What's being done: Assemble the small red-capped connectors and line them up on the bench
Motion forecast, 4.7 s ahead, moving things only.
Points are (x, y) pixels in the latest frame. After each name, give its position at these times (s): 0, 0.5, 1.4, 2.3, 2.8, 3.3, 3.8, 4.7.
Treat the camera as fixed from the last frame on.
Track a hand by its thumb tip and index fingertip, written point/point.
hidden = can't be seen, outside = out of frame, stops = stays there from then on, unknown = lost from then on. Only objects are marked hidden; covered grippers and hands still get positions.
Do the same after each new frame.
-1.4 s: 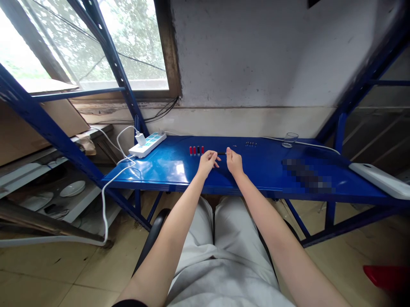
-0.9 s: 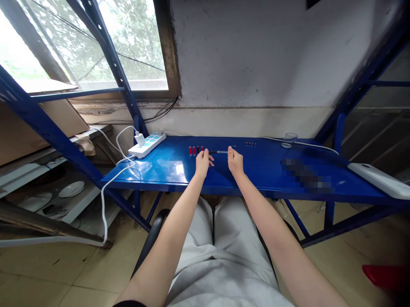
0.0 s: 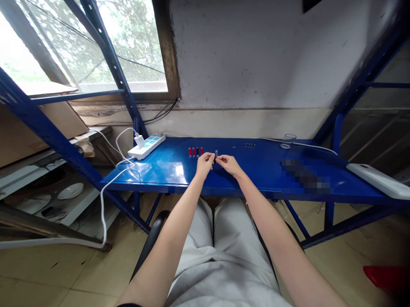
small black-capped connector: (215, 158) (216, 159) (233, 147) stops
small red-capped connector: (202, 151) (202, 151) (202, 151) (202, 151) (202, 151) hidden hidden (216, 156)
left hand: (215, 154)/(215, 158) (215, 155)/(216, 158) (217, 156)/(219, 162) (217, 156)/(219, 162) (217, 156)/(219, 162) (205, 157)/(200, 144) (205, 153)/(201, 145) (214, 154)/(216, 154)
right hand: (215, 160)/(216, 162) (215, 161)/(216, 162) (231, 150)/(233, 152) (233, 149)/(234, 149) (236, 152)/(236, 149) (227, 150)/(225, 150) (223, 154)/(221, 156) (223, 153)/(224, 159)

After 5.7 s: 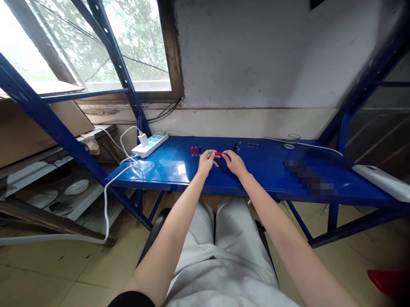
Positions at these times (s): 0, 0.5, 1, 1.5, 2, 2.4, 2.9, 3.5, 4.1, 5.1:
small red-capped connector: (218, 154) (219, 155) (220, 157) (220, 158) (241, 149) (237, 149) stops
left hand: (215, 152)/(217, 152) (216, 152)/(217, 153) (218, 154)/(219, 156) (213, 152)/(216, 154) (213, 151)/(215, 155) (213, 152)/(216, 155) (214, 153)/(216, 155) (214, 153)/(216, 156) (214, 153)/(216, 156) (222, 159)/(223, 162)
right hand: (224, 155)/(221, 154) (225, 155)/(222, 154) (220, 159)/(219, 160) (219, 160)/(219, 161) (239, 152)/(242, 154) (236, 153)/(237, 153) (234, 152)/(237, 152) (234, 153)/(236, 153) (238, 152)/(240, 154) (231, 154)/(229, 156)

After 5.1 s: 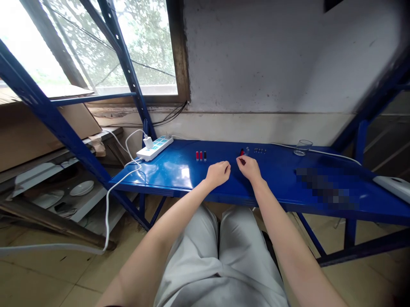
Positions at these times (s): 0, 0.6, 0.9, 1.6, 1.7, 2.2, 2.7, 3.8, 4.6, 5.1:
small black-capped connector: (205, 155) hidden hidden (229, 159) (229, 161) (228, 161) stops
left hand: (229, 166)/(230, 169) (207, 154)/(206, 150) (207, 154)/(207, 153) (227, 156)/(227, 156) (226, 158)/(226, 158) (224, 159)/(224, 159) (225, 160)/(225, 159) (223, 159)/(223, 161) (222, 158)/(221, 166) (221, 157)/(221, 166)

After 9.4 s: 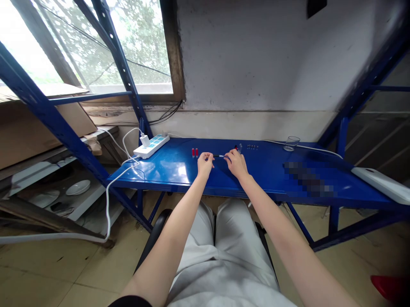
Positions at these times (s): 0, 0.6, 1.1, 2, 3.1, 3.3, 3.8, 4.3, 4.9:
small black-capped connector: (213, 157) (219, 159) (220, 162) (236, 154) (235, 154) (235, 154) hidden hidden hidden
small red-capped connector: (197, 152) (197, 152) (197, 152) (197, 152) (197, 152) (197, 152) (197, 151) (196, 149) (212, 151)
left hand: (212, 154)/(212, 156) (218, 157)/(217, 158) (217, 159)/(218, 159) (216, 159)/(217, 159) (216, 159)/(217, 160) (216, 158)/(217, 160) (207, 142)/(208, 139) (196, 152)/(198, 148) (209, 149)/(210, 149)
right hand: (226, 157)/(225, 157) (221, 161)/(219, 160) (220, 164)/(218, 163) (234, 156)/(237, 157) (238, 157)/(241, 157) (239, 158)/(243, 158) (239, 153)/(237, 151) (235, 156)/(232, 154) (233, 156)/(231, 155)

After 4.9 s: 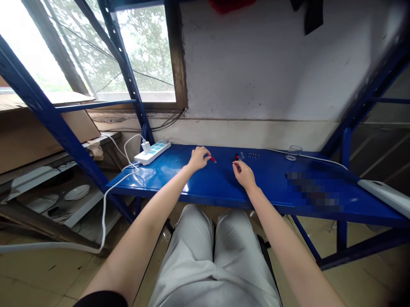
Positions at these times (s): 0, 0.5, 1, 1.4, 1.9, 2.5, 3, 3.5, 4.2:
small red-capped connector: (213, 159) (222, 164) (223, 167) (220, 167) (214, 164) (222, 171) (226, 173) (240, 166) (238, 165)
left hand: (210, 157)/(210, 157) (219, 165)/(219, 164) (219, 167)/(219, 166) (215, 165)/(216, 166) (211, 163)/(211, 164) (223, 169)/(222, 169) stops
right hand: (234, 165)/(232, 164) (230, 166)/(229, 169) (229, 167)/(228, 171) (228, 169)/(226, 168) (229, 168)/(226, 165) (222, 174)/(221, 174) (224, 173)/(223, 175) (238, 168)/(239, 171) (237, 167)/(239, 169)

